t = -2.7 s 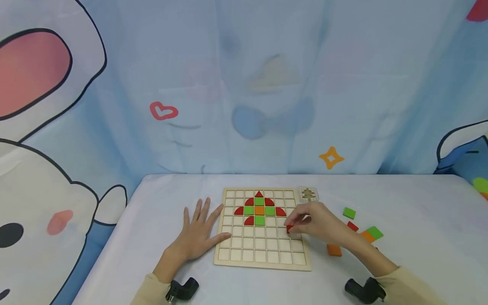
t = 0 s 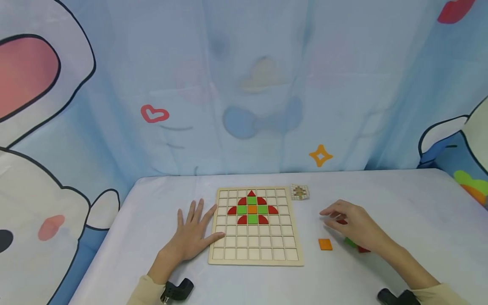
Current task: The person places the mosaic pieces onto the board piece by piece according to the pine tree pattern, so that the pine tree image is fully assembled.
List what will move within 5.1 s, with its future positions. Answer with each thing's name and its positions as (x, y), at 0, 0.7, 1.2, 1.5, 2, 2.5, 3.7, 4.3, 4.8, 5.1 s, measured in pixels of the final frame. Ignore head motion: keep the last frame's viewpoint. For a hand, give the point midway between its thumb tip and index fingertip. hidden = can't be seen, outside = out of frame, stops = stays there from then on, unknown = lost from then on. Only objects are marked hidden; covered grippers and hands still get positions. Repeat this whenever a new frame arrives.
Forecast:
red quarter-circle piece: (342, 222) (340, 221) (339, 220) (335, 219) (276, 217) (236, 226) (231, 231) stops
right hand: (333, 218) (348, 219) (347, 219) (341, 219) (286, 218) (249, 222) (244, 226) (262, 242) (345, 242) (358, 242)

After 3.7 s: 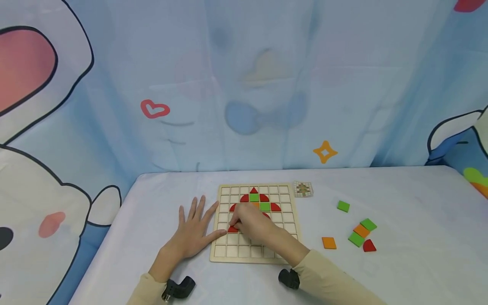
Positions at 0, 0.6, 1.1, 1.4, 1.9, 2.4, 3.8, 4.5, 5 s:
green square piece: (356, 240) (356, 240) (356, 240) (356, 240) (355, 238) (350, 234) (347, 230) (254, 226) (244, 228)
right hand: (246, 223) (264, 240) (350, 241) (363, 241) (360, 239) (357, 235) (352, 231) (263, 223) (253, 223)

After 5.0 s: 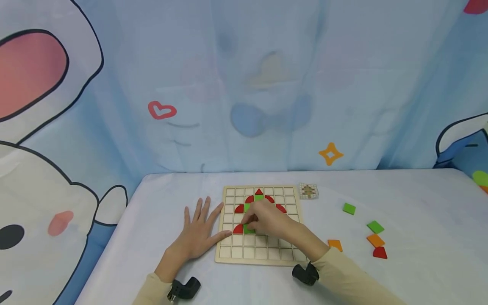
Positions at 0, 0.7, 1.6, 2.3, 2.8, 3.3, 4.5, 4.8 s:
orange square piece: (335, 245) (335, 245) (335, 245) (335, 245) (335, 245) (334, 246) (294, 231) (266, 229)
right hand: (258, 224) (258, 226) (260, 227) (272, 236) (333, 248) (343, 245) (304, 228) (277, 224)

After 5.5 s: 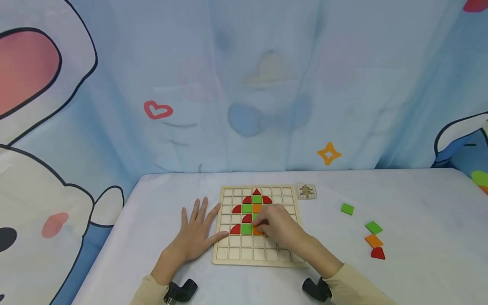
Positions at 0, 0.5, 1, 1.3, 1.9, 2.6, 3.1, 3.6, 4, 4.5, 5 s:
green square piece: (374, 228) (374, 228) (374, 228) (374, 228) (373, 226) (371, 224) (370, 224) (370, 223) (347, 219) (275, 225) (270, 230)
right hand: (268, 225) (268, 225) (270, 227) (284, 227) (373, 223) (381, 223) (380, 222) (379, 222) (355, 221) (285, 221) (279, 225)

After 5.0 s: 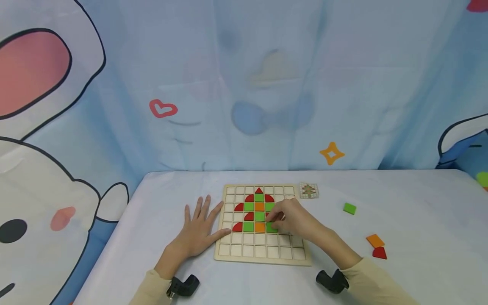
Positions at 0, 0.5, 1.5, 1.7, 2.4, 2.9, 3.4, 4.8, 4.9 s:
red quarter-circle piece: (380, 253) (380, 253) (380, 253) (382, 254) (387, 257) (394, 269) (344, 242) (283, 228) (283, 229)
right hand: (281, 223) (281, 225) (317, 237) (352, 247) (392, 256) (396, 265) (351, 243) (292, 224) (292, 225)

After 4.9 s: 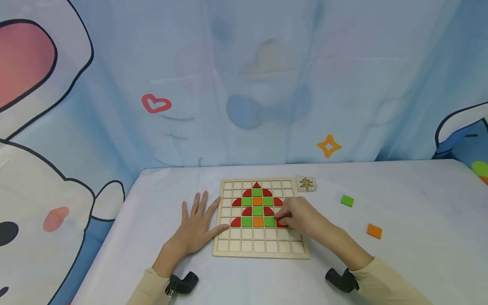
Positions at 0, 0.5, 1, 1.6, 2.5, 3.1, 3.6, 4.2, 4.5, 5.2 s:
green square piece: (347, 201) (347, 201) (347, 201) (347, 198) (344, 198) (343, 198) (273, 221) (258, 234) stops
right hand: (289, 219) (290, 220) (305, 212) (348, 199) (354, 200) (349, 199) (286, 217) (268, 229) (269, 230) (271, 233)

